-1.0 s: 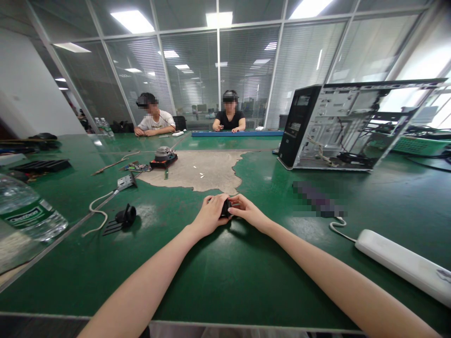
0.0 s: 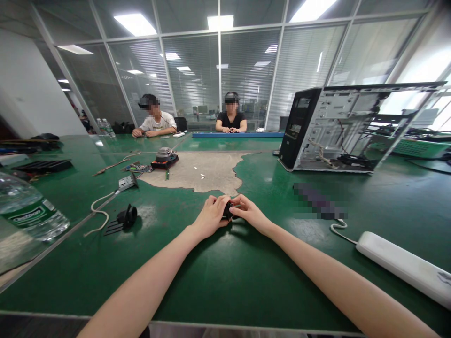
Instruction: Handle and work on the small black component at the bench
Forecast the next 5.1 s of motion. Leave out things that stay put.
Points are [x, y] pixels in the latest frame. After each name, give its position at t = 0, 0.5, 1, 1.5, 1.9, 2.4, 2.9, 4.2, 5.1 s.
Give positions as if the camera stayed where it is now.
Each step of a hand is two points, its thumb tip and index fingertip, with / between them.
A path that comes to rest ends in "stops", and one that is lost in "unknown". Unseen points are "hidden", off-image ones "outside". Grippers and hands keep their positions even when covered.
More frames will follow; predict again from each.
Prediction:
right hand: [231, 210]/[233, 204] [231, 214]/[232, 206] [231, 218]/[233, 206] [230, 215]/[231, 205] [231, 211]/[232, 204] [231, 214]/[232, 205] [231, 218]/[233, 206] [231, 219]/[233, 206] [231, 211]/[233, 206]

